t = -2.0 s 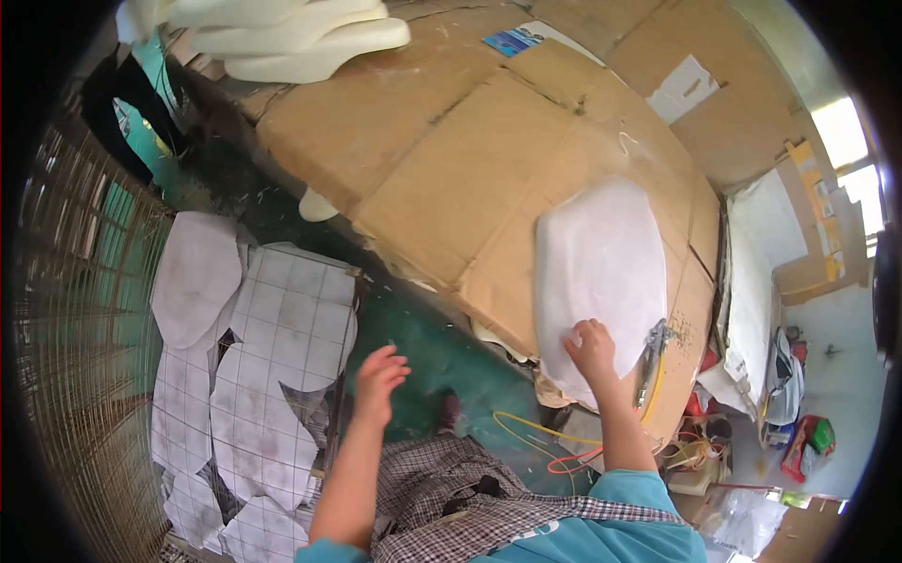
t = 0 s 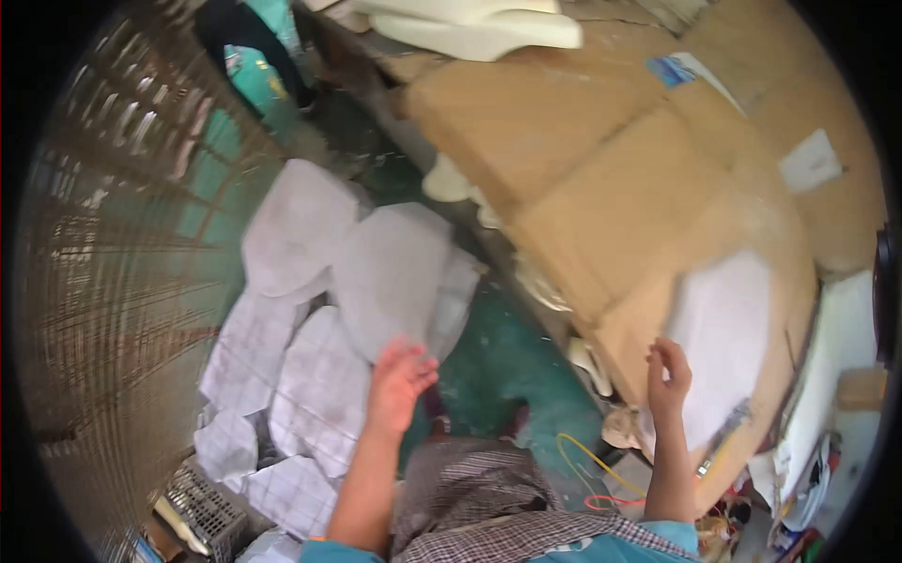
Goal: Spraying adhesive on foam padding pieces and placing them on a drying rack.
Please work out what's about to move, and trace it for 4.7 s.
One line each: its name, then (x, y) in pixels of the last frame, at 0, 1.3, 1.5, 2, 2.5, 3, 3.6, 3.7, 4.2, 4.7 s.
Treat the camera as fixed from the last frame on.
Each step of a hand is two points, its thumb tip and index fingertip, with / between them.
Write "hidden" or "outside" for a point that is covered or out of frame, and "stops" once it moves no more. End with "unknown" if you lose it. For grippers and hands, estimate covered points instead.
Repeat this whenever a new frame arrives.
white foam padding sheet: (719, 338) (719, 338) (719, 338) (719, 338) (719, 338) (719, 338) (708, 349) (708, 349) (716, 358) (723, 358)
metal adhesive spray gun: (733, 421) (719, 557) outside outside outside outside outside outside outside outside
left hand: (409, 363)/(406, 339) (600, 450)/(604, 431) (491, 416)/(490, 404) (452, 411)/(454, 408) (489, 412)/(491, 404) (594, 397)/(595, 382) (639, 389)/(627, 374) (637, 385)/(624, 375) (644, 399)/(626, 397) (654, 397)/(649, 401)
right hand: (651, 352)/(652, 340) outside/(733, 554) outside outside outside outside outside outside outside outside

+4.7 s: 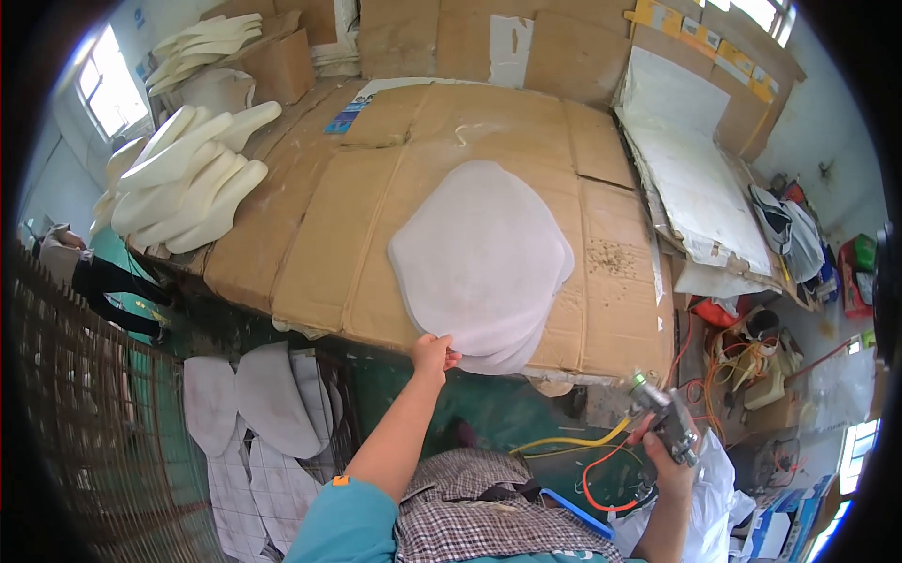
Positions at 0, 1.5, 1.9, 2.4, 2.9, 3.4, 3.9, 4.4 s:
white foam padding sheet: (479, 260) (250, 392) (278, 384) (272, 376) (280, 380) (283, 374) (297, 365) (297, 351)
metal adhesive spray gun: (667, 417) (648, 476) (648, 479) (669, 461) (634, 450) (660, 453) (660, 437) (660, 380)
left hand: (450, 337)/(448, 343) (177, 363)/(186, 329) (185, 365)/(188, 337) (200, 355)/(207, 332) (199, 360)/(204, 340) (214, 354)/(219, 332) (218, 345)/(218, 323) (208, 350)/(206, 324)
right hand: (648, 435)/(659, 403) (633, 492)/(644, 457) (632, 498)/(643, 461) (652, 480)/(666, 450) (613, 471)/(625, 437) (635, 473)/(646, 440) (644, 455)/(652, 421) (645, 393)/(645, 364)

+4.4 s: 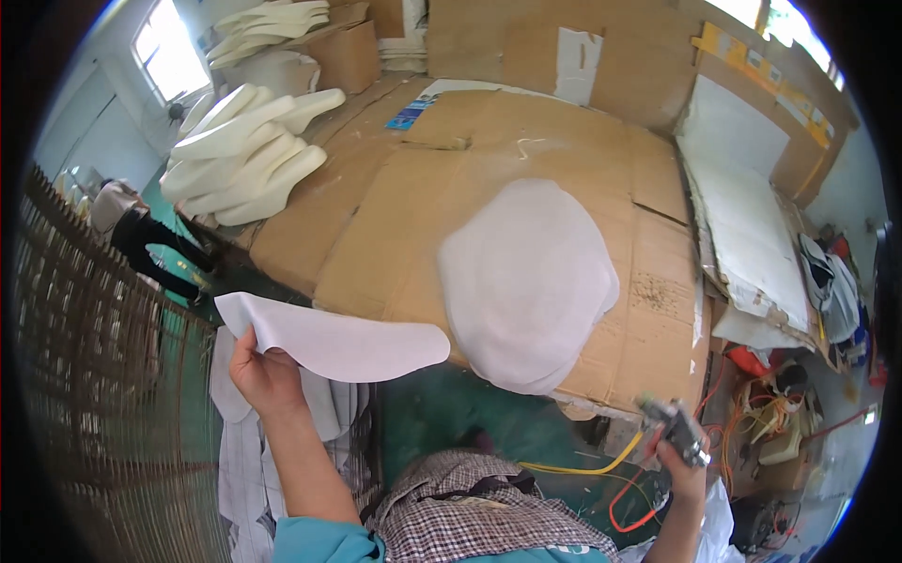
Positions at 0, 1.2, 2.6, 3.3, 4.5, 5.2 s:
white foam padding sheet: (331, 342) (291, 492) outside outside outside outside
left hand: (244, 332)/(246, 307) (216, 560)/(211, 551) outside outside outside outside
right hand: (659, 441)/(665, 411) (269, 474)/(266, 447) (350, 490)/(346, 489) outside outside outside

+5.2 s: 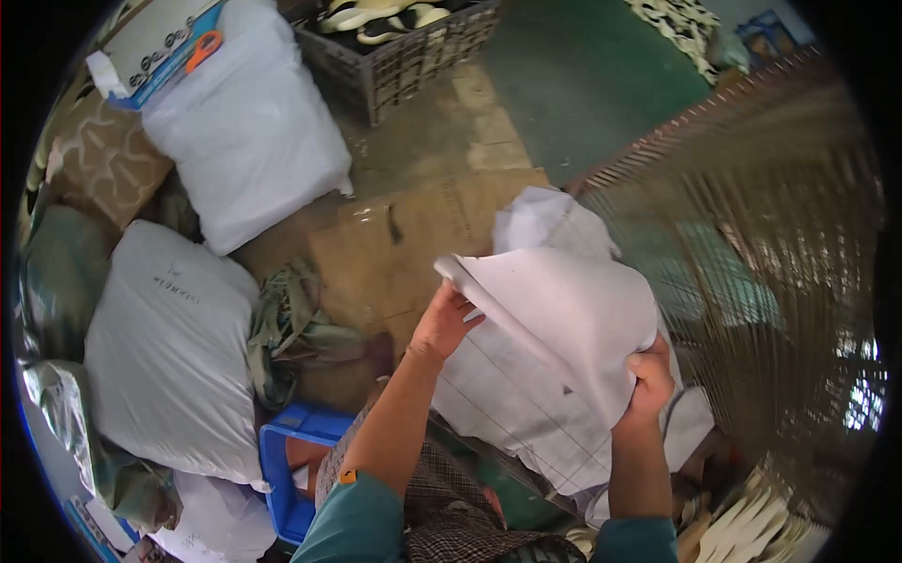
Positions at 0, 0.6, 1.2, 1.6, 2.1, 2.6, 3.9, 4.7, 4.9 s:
white foam padding sheet: (564, 321) (594, 413) (600, 298) stops
white foam padding sheet: outside outside outside outside outside outside outside (581, 431) (502, 368)
left hand: (446, 283)/(468, 283) (489, 347)/(499, 347) (508, 195)/(512, 204) (527, 287)/(513, 263) (587, 502)/(588, 488) outside outside (565, 358)/(572, 338) (461, 275)/(470, 249)
right hand: (632, 361)/(614, 316) (702, 467)/(706, 447) (689, 382)/(691, 376) (618, 477)/(619, 473) outside outside outside (559, 499)/(560, 499) (482, 461)/(481, 458)

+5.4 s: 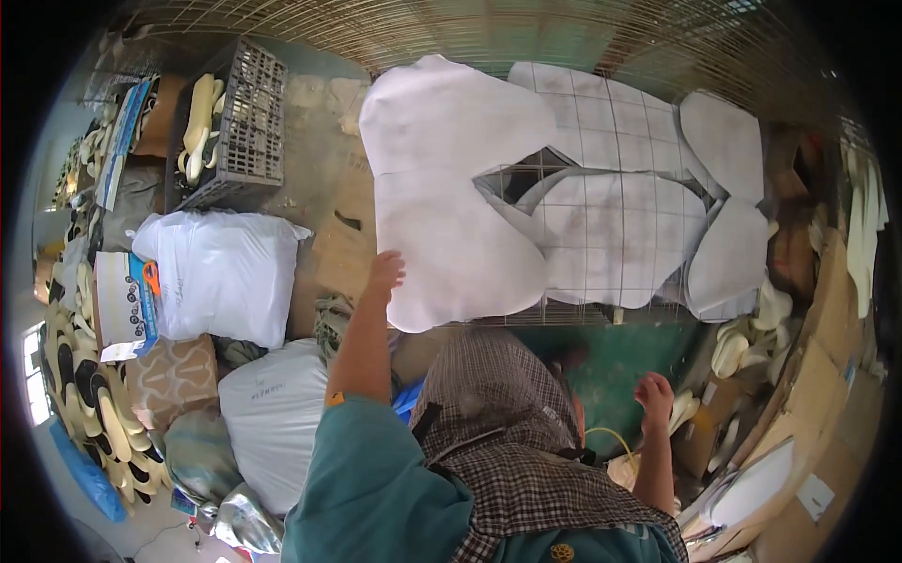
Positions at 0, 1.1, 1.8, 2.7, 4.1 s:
metal adhesive spray gun: (725, 528) (725, 528) outside outside outside
left hand: (398, 261)/(395, 254) (517, 265)/(512, 263) (709, 487)/(723, 485) (669, 371)/(667, 369) (732, 451)/(740, 439)
right hand: (642, 380)/(642, 375) (691, 513)/(698, 517) (692, 558)/(693, 556) outside outside

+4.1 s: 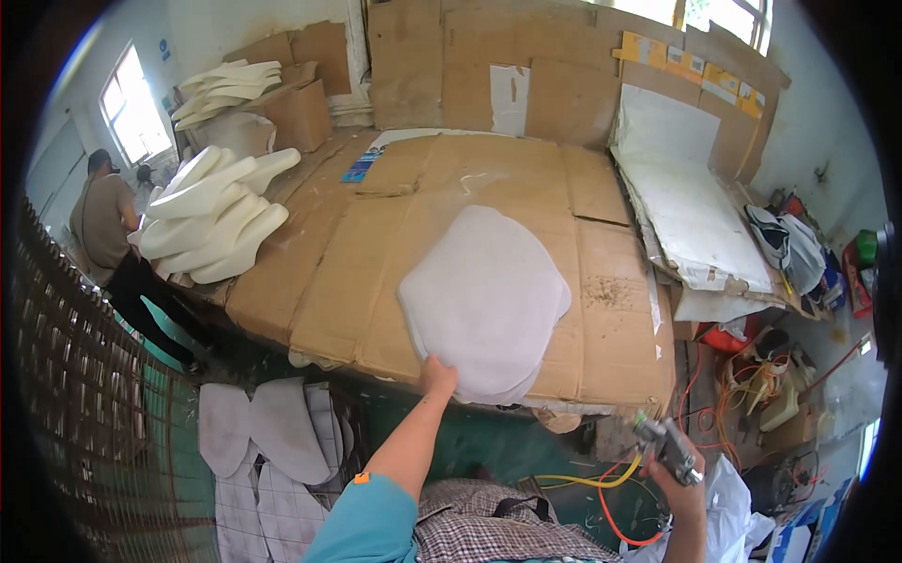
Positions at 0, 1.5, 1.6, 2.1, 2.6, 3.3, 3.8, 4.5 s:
white foam padding sheet: (483, 300) (457, 302) (396, 321) (260, 405) (296, 414) (288, 416) (303, 404) (304, 405)
metal adhesive spray gun: (668, 446) (666, 417) (660, 434) (637, 471) (649, 492) (621, 502) (633, 490) (655, 402)
left hand: (450, 367)/(436, 360) (394, 316)/(393, 294) (326, 324)/(330, 296) (217, 383)/(222, 360) (212, 388)/(218, 364) (227, 381)/(236, 367) (236, 374)/(243, 360) (235, 379)/(246, 366)
right hand: (653, 461)/(662, 429) (660, 456)/(666, 422) (654, 465)/(659, 429) (643, 487)/(653, 450) (660, 502)/(671, 470) (647, 498)/(653, 473) (653, 492)/(661, 456) (663, 420)/(664, 390)

